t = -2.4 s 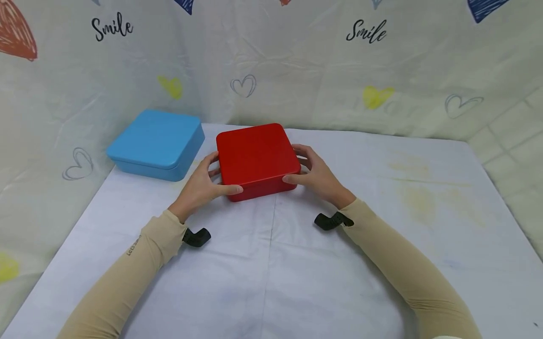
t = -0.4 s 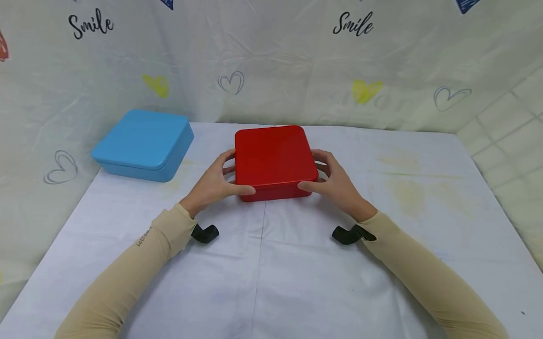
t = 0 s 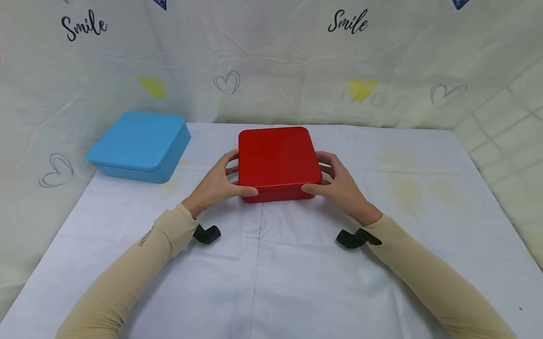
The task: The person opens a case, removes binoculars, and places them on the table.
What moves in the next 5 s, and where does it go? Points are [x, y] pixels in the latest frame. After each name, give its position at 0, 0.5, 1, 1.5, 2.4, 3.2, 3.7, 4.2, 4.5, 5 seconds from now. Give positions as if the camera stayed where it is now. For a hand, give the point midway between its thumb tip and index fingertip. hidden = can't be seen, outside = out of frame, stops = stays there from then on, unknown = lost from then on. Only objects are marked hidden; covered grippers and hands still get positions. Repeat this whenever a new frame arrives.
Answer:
red tin lid: [278, 158] [287, 160] [294, 162] [300, 164] [317, 170] [331, 176] [338, 179] [344, 179] [347, 179] [350, 180]
red tin case base: [279, 196] [286, 198] [293, 200] [299, 202] [315, 208] [328, 217] [336, 220] [342, 221] [344, 221] [348, 223]
left hand: [256, 169] [264, 170] [270, 170] [276, 171] [290, 176] [304, 182] [310, 184] unknown
right hand: [316, 167] [324, 171] [331, 173] [339, 176] [356, 184] [373, 193] [380, 196] [387, 198] [390, 199] [392, 200]

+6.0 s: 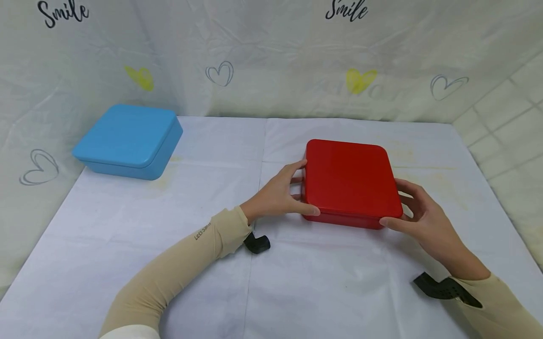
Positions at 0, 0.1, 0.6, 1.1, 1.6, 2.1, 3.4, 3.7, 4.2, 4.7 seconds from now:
red tin lid: [351, 178] [352, 178] [356, 179] [360, 179] [363, 179] [367, 180] [372, 180] stops
red tin case base: [349, 221] [349, 221] [353, 222] [358, 222] [362, 223] [367, 223] stops
left hand: [322, 183] [322, 183] [325, 184] [329, 184] [332, 185] [335, 185] [341, 186] [340, 185] [331, 171] [334, 167]
right hand: [395, 199] [395, 199] [399, 198] [404, 199] [408, 199] [412, 199] [420, 198] [422, 188] [420, 168] [415, 163]

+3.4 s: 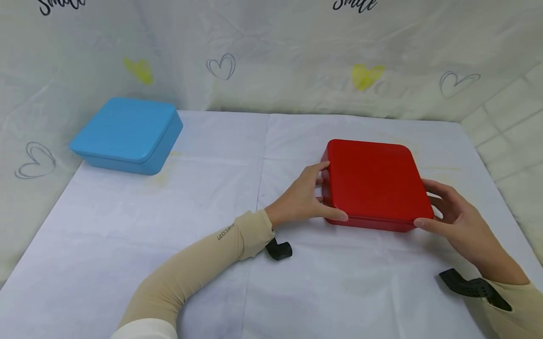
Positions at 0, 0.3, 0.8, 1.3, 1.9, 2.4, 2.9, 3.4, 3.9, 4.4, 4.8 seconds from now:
red tin case base: [378, 225] [376, 225] [375, 226] [375, 226] [375, 226] [375, 226] [376, 232] [376, 234] stops
left hand: [345, 186] [344, 185] [335, 170] [338, 165] [338, 168] [338, 171] stops
right hand: [427, 199] [429, 189] [427, 168] [422, 163] [422, 170] [424, 173] [424, 175] [425, 177] [427, 177] [426, 177] [422, 176]

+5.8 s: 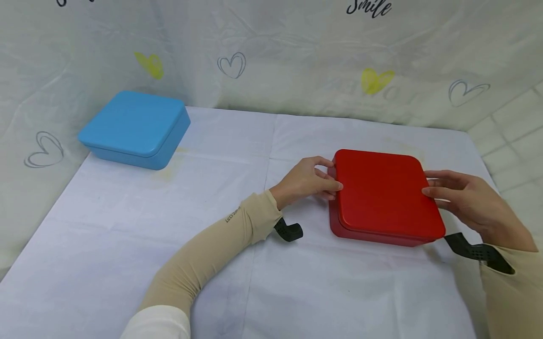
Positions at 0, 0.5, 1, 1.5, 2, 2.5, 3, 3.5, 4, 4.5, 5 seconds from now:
red tin lid: [388, 193] [388, 197] [389, 195] [388, 195] [388, 192] [387, 189] [386, 186] [384, 178] [385, 170] [383, 159] [383, 152]
left hand: [346, 177] [346, 179] [346, 179] [346, 178] [346, 174] [344, 171] [344, 167] [342, 160] [343, 152] [342, 144] [342, 136]
right hand: [431, 181] [429, 185] [433, 182] [432, 183] [435, 180] [436, 177] [439, 174] [440, 167] [439, 158] [439, 148] [437, 139]

